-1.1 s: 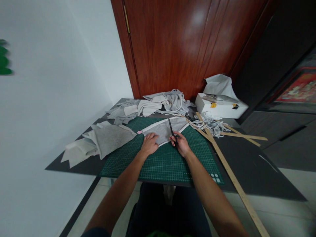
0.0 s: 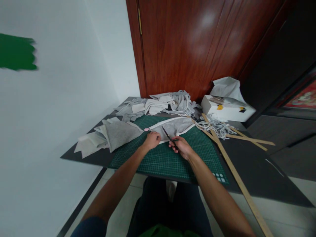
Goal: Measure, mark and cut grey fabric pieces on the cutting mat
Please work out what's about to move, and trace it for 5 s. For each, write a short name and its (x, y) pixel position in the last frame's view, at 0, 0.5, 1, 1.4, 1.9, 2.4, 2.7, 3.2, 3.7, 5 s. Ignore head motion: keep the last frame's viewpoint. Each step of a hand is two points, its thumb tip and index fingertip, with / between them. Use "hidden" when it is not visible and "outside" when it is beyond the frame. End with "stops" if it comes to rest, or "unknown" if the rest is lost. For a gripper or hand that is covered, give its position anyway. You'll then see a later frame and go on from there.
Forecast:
black scissors: (171, 140) (172, 149) (174, 151) (173, 151) (174, 150) (173, 149) (173, 149) (174, 150) (180, 143) (177, 142)
grey fabric piece with white edging: (170, 128) (171, 129) (172, 129) (172, 128) (172, 129) (172, 129) (172, 129) (172, 129) (174, 126) (176, 123)
left hand: (159, 138)/(161, 140) (161, 142)/(162, 145) (161, 146)/(164, 146) (161, 148)/(164, 146) (159, 141)/(161, 142) (150, 132)/(150, 124) (150, 132)/(149, 125) (153, 135)/(155, 133) (170, 135)/(170, 130) (169, 138)/(170, 137)
right hand: (170, 143)/(172, 140) (173, 152)/(175, 149) (175, 156)/(177, 155) (176, 156)/(178, 156) (177, 156)/(179, 155) (177, 156)/(179, 155) (177, 156)/(178, 154) (177, 157)/(178, 154) (182, 147)/(183, 146) (180, 147)/(182, 145)

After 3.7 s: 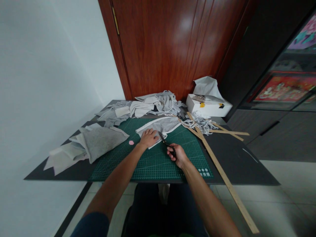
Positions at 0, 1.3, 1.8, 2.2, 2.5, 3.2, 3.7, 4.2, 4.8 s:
black scissors: (166, 144) (164, 143) (164, 143) (163, 143) (166, 146) (174, 157) (171, 156) stops
left hand: (157, 137)/(158, 132) (157, 140)/(158, 139) (158, 143)/(158, 138) (158, 143)/(158, 139) (156, 141)/(159, 143) (155, 145)/(161, 142) stops
right hand: (168, 148)/(170, 146) (167, 148)/(168, 146) (166, 150)/(168, 148) (166, 149)/(168, 147) (168, 150)/(170, 149) (178, 162)/(181, 161) (174, 159)/(177, 161) stops

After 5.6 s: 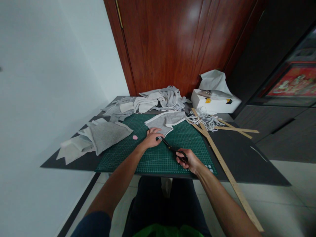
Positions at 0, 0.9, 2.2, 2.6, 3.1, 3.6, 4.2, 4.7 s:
black scissors: (171, 149) (171, 147) (169, 146) (168, 144) (166, 142) (165, 141) (164, 140) (162, 140)
left hand: (159, 141)/(164, 138) (159, 141)/(164, 135) (159, 139)/(160, 142) stops
right hand: (176, 153)/(179, 155) (176, 152)/(179, 153) (174, 150)/(177, 152) (172, 149)/(175, 151) (170, 147)/(173, 149) (168, 145)/(171, 148) (166, 143)/(169, 146) (164, 141)/(167, 144)

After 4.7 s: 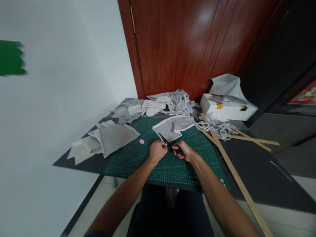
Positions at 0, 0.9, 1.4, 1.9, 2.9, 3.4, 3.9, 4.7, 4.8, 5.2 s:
black scissors: (170, 145) (167, 142) (166, 140) (176, 141) (176, 139) (176, 143) (168, 157) (163, 158) (162, 157) (160, 155)
grey fabric piece with white edging: (172, 126) (172, 126) (172, 126) (172, 127) (176, 137) (173, 139) stops
left hand: (164, 146)/(166, 147) (163, 146)/(165, 147) (161, 144)/(162, 147) (142, 135)/(140, 130) (165, 144)/(167, 148) (149, 137)/(156, 136) (148, 134)/(151, 134) stops
right hand: (172, 147)/(175, 151) (169, 144)/(171, 145) (166, 142)/(169, 142) (174, 145)/(178, 142) (171, 141)/(176, 138) (172, 146)/(176, 144) (170, 158)/(173, 163) (167, 161)/(170, 167) (166, 160)/(168, 166) (163, 158)/(167, 165)

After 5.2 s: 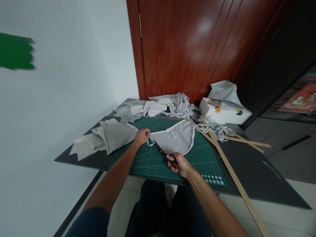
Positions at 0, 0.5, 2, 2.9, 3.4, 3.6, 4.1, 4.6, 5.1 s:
black scissors: (162, 152) (162, 151) (158, 147) (156, 146) (157, 145) (156, 145) (157, 145) (156, 144) (154, 143)
right hand: (166, 155)/(169, 161) (165, 156)/(169, 161) (162, 152)/(164, 156) (159, 149)/(161, 153) (159, 150)/(161, 153) (159, 149)/(161, 153) (159, 150)/(161, 153) (158, 148)/(160, 151) (156, 147)/(159, 149)

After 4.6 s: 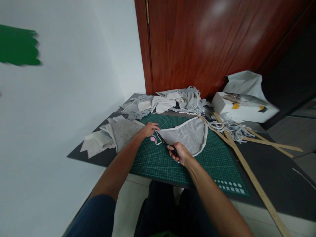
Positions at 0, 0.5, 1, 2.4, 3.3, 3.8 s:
black scissors: (166, 144) (163, 143) (162, 143) (220, 151) (230, 154) (230, 154)
grey fabric piece with white edging: (186, 136) (186, 136) (186, 136) (188, 142) (188, 142) (184, 138)
left hand: (153, 129)/(159, 130) (151, 131)/(159, 130) (151, 131)/(159, 130) (174, 132)/(178, 133) (193, 139)/(196, 137) (190, 136)/(194, 135)
right hand: (168, 147)/(170, 151) (166, 147)/(169, 149) (164, 146)/(166, 149) (206, 152)/(207, 148) (192, 144)/(190, 146) (206, 136)/(206, 131)

